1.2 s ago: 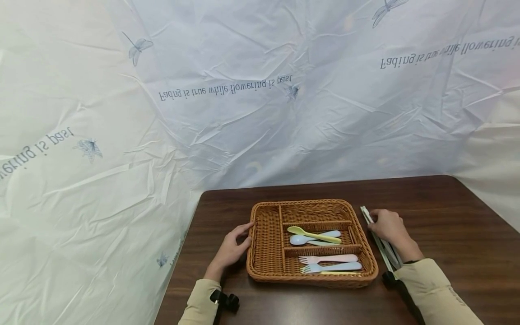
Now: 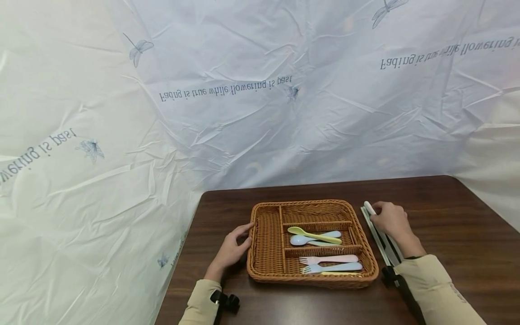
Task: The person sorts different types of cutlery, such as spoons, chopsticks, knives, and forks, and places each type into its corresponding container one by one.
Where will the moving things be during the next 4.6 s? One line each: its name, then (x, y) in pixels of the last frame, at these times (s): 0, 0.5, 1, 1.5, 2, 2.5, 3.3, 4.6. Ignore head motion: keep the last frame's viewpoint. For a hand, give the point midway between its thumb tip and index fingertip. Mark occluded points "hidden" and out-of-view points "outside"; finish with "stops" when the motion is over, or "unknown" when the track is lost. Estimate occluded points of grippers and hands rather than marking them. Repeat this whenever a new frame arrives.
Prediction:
white plastic knife: (373, 212) (369, 206) (367, 202) (359, 195) (346, 192) (335, 193) (325, 195) (324, 221)
right hand: (378, 213) (375, 207) (372, 203) (365, 197) (352, 193) (339, 193) (326, 195) (314, 199)

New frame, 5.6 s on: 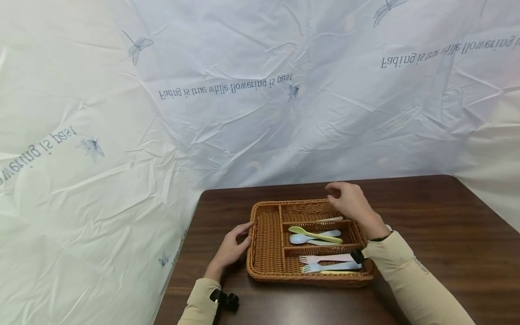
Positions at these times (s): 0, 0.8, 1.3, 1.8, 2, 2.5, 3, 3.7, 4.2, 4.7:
right hand: (330, 194) (354, 193) (365, 195) (370, 198) (372, 199) (378, 204) (380, 209) (382, 213) (383, 216) (381, 219)

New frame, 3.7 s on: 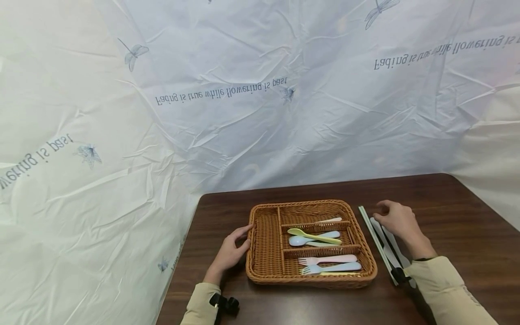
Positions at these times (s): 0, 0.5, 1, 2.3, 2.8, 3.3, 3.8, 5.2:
gray-blue plastic knife: (386, 246) (386, 246) (386, 246) (387, 245) (387, 246) (388, 246) (379, 223) (370, 208)
right hand: (380, 212) (381, 215) (379, 218) (380, 225) (380, 224) (379, 224) (381, 222) (371, 206)

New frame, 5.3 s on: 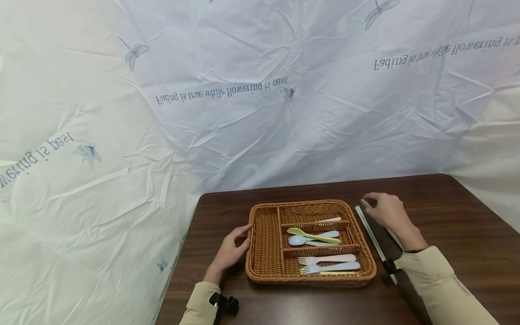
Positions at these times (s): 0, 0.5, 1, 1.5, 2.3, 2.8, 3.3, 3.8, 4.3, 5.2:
gray-blue plastic knife: (368, 206) (361, 202) (352, 200) (346, 198) (338, 197) (331, 195) (324, 195) (317, 197) (314, 198) (308, 199)
right hand: (369, 204) (362, 200) (353, 199) (346, 196) (337, 196) (330, 194) (322, 194) (316, 195) (312, 197) (307, 198)

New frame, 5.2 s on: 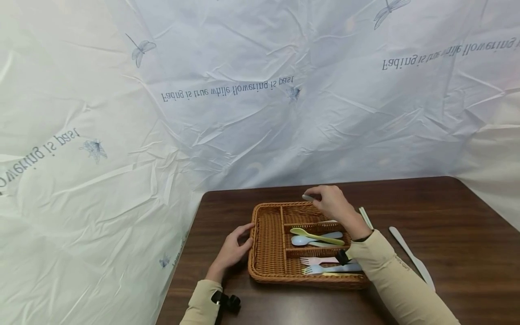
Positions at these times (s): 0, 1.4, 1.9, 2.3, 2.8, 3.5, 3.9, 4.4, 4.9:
gray-blue plastic knife: (312, 200) (312, 217) stops
right hand: (311, 199) (311, 198) (324, 197) (332, 197) (339, 199) (349, 201) (356, 204) (362, 206) (366, 208)

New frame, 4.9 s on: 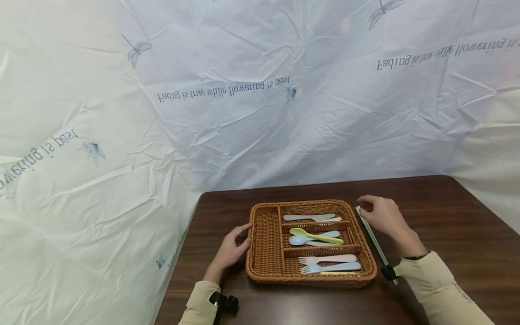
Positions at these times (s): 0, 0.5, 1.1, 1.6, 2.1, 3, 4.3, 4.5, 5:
pale blue plastic knife: (409, 255) (409, 255) (409, 255) (409, 255) (409, 255) (409, 255) (409, 256) (409, 256) (395, 234)
right hand: (363, 207) (370, 212) (375, 217) (381, 221) (387, 226) (393, 233) (399, 235) stops

